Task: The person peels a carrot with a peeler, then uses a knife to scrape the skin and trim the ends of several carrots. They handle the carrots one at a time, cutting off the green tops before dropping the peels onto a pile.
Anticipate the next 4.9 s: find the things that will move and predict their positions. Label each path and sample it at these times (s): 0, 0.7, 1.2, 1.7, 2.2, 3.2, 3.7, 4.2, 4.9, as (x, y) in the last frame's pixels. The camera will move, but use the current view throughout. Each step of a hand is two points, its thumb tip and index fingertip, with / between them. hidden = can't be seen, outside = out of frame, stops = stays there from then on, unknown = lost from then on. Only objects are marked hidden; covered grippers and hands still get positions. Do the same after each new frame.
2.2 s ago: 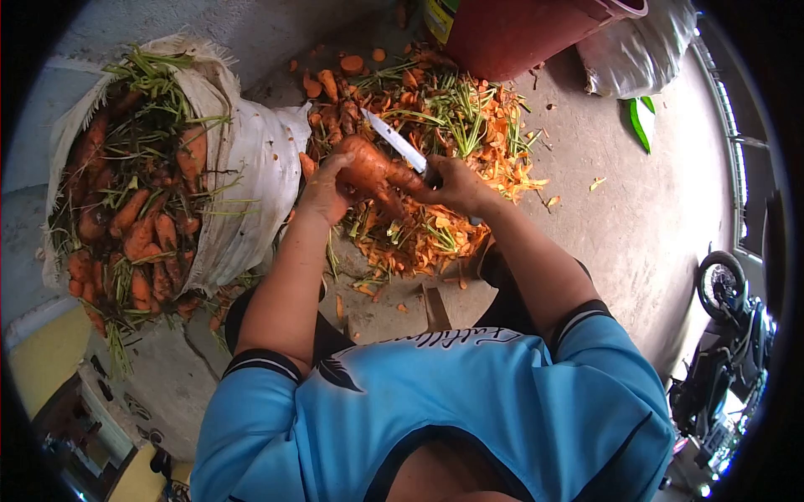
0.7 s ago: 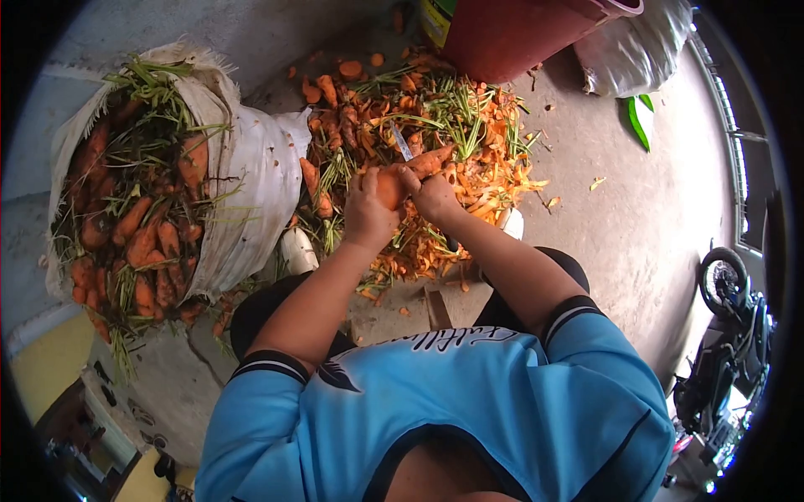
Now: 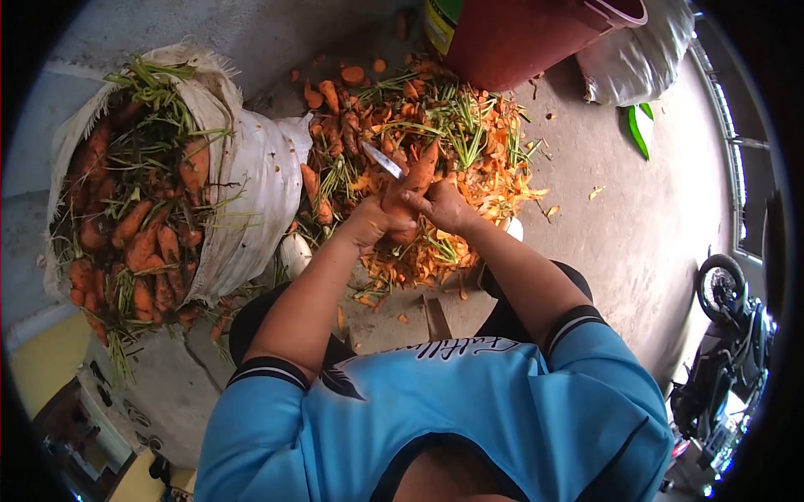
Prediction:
large thick carrot: (402, 205) (399, 198) (393, 208) (390, 209) (384, 205) (383, 208) (382, 197) (377, 198) (384, 218)
black-handled knife: (392, 168) (389, 176) (387, 187) (424, 185) (426, 183) (393, 163) (416, 147) (420, 156) (416, 198)
left hand: (411, 225)/(412, 200) (406, 223)/(404, 207) (400, 222)/(393, 211) (402, 219)/(395, 207) (372, 218)/(390, 195) (387, 214)/(393, 186) (386, 210)/(386, 182) (375, 216)/(382, 187) (385, 248)/(377, 204)
right hand: (402, 196)/(414, 206) (397, 198)/(413, 221) (394, 204)/(418, 229) (418, 183)/(427, 207) (433, 196)/(442, 201) (397, 194)/(420, 192) (421, 158)/(416, 179) (419, 163)/(430, 189) (405, 172)/(412, 199)

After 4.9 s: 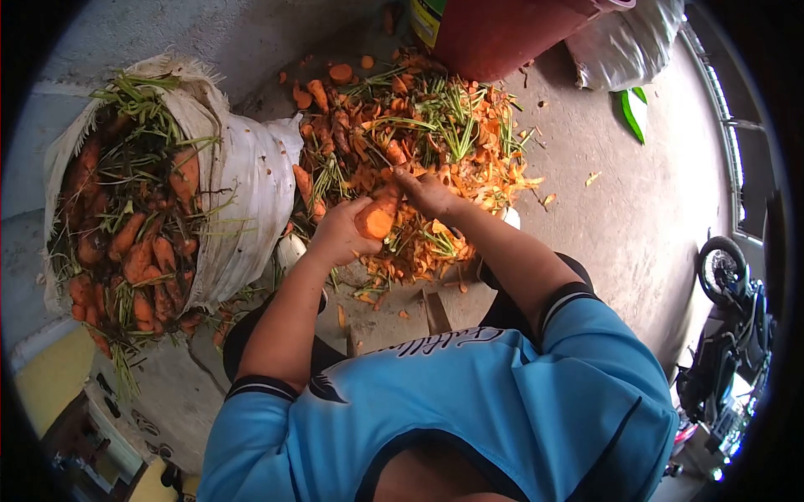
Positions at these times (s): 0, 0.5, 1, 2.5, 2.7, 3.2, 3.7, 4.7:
large thick carrot: (377, 216) (333, 198) (350, 194) (386, 241) (382, 240) (383, 244) (384, 259) (390, 259)
black-handled knife: (403, 195) (400, 234) stops
Y-shaped vegetable peeler: hidden hidden (447, 158) (393, 235) (422, 192) (405, 214) (420, 208) (443, 161)
left hand: (379, 246)/(369, 202) (326, 188)/(331, 187) (331, 179)/(352, 177) (369, 223)/(387, 223) (370, 221)/(390, 218) (371, 219)/(394, 220) (372, 231)/(396, 237) (388, 255)/(402, 233)
right hand: (395, 168)/(405, 195) (426, 179)/(442, 180) (444, 188)/(449, 174) (410, 191)/(419, 192) (441, 158)/(447, 164) (422, 169)/(430, 180) (436, 163)/(439, 167) (459, 137)/(468, 148)

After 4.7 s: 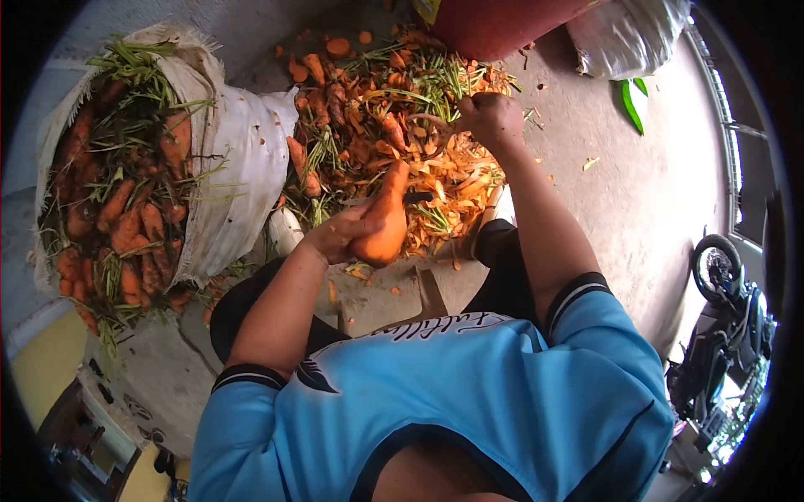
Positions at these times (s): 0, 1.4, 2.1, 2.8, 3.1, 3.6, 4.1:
large thick carrot: (383, 223) (377, 219) (371, 212) (375, 220) (369, 215) stops
Y-shaped vegetable peeler: (440, 128) (421, 144) (423, 134) (380, 217) (423, 134) stops
left hand: (381, 217)/(397, 199) (368, 188)/(387, 194) (357, 180)/(382, 190) (365, 184)/(388, 194) (356, 182)/(379, 187) (355, 181)/(382, 189) (360, 188)/(380, 193)
right hand: (457, 104)/(466, 117) (448, 111)/(453, 120) (445, 108)/(450, 117) (393, 167)/(399, 165) (439, 105)/(455, 120) (446, 106)/(454, 121) (441, 113)/(452, 125)

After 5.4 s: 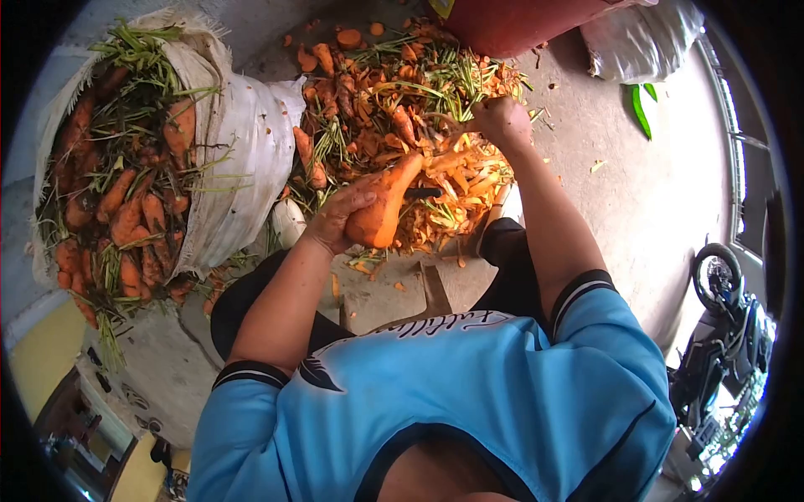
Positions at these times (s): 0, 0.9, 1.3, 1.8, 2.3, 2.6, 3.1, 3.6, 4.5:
large thick carrot: (382, 207) (386, 206) (388, 214) (387, 214) (388, 217) (386, 208) (393, 225) (386, 202) (393, 214)
Y-shaped vegetable peeler: (446, 131) (440, 130) (419, 165) (398, 193) (405, 183) (422, 156) (426, 166) (450, 122) (407, 201)
left hand: (371, 195)/(385, 177) (375, 177)/(400, 185) (375, 181)/(398, 188) (377, 181)/(399, 186) (376, 180)/(401, 181) (379, 198)/(398, 188) (392, 233)/(411, 201) (382, 188)/(395, 182) (380, 178)/(405, 189)
right hand: (470, 108)/(485, 124) (466, 106)/(471, 117) (426, 134)/(446, 135) (414, 144)/(422, 151) (417, 137)/(425, 145) (439, 117)/(447, 132) (442, 129)/(451, 138) (476, 92)/(485, 109) (419, 150)/(431, 152)

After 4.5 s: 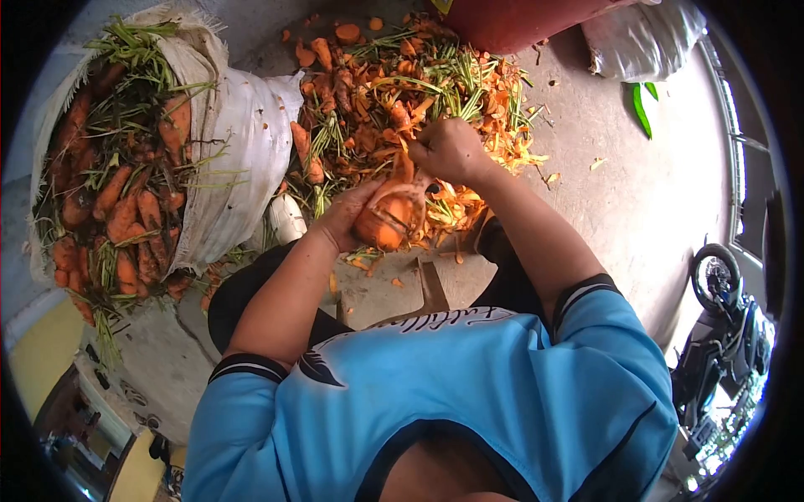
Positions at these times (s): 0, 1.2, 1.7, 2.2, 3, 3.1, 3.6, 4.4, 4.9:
large thick carrot: (389, 211) (393, 230) (396, 220) (385, 198) stops
Y-shaped vegetable peeler: (404, 197) (415, 188) (436, 145) (392, 206) (416, 156) (394, 202) (393, 205) (425, 145) (397, 198)
left hand: (377, 174)/(402, 186) (396, 240)/(413, 207) (403, 240)/(411, 201) (375, 165)/(399, 177) (379, 177)/(399, 180) stops
right hand: (416, 145)/(429, 148) (426, 141)/(436, 146) (438, 140)/(468, 127) (414, 150)/(421, 152) (436, 113)/(444, 129) (409, 146)/(418, 150) (410, 149)/(420, 154) (452, 111)/(460, 120) (415, 145)/(420, 146)

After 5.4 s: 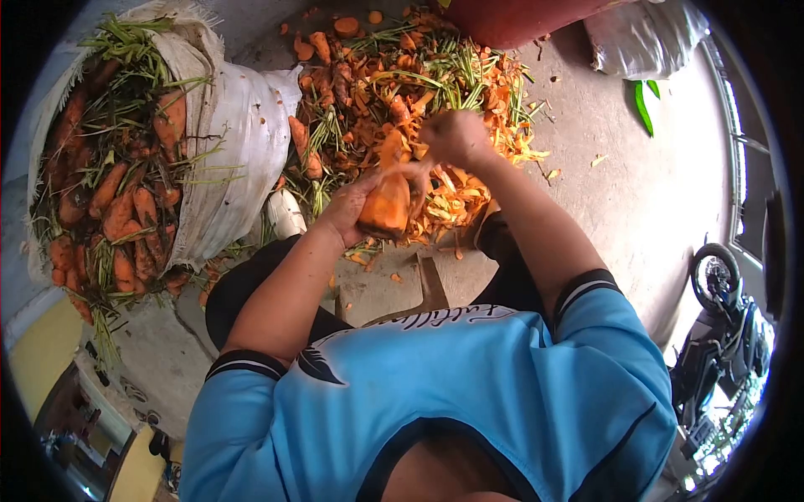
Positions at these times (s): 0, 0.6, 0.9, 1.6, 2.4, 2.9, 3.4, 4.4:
large thick carrot: (387, 196) (388, 208) (388, 211) (403, 277) (379, 252) (380, 247) (374, 232) (344, 211)
Y-shaped vegetable peeler: (407, 177) (449, 110) (447, 147) (476, 213) (430, 155) (419, 168) (467, 117) (453, 100)
left hand: (379, 168)/(398, 175) (381, 188)/(398, 189) (383, 202)/(396, 188) (405, 316)/(402, 261) (371, 278)/(392, 235) (380, 278)/(396, 232) (375, 239)/(385, 218) (339, 195)/(347, 196)
right hand: (428, 132)/(435, 142) (481, 83)/(490, 102) (468, 114)/(475, 137) (471, 183)/(499, 162) (460, 109)/(469, 122) (435, 149)/(475, 134) (466, 110)/(485, 101) (408, 188)/(403, 177)

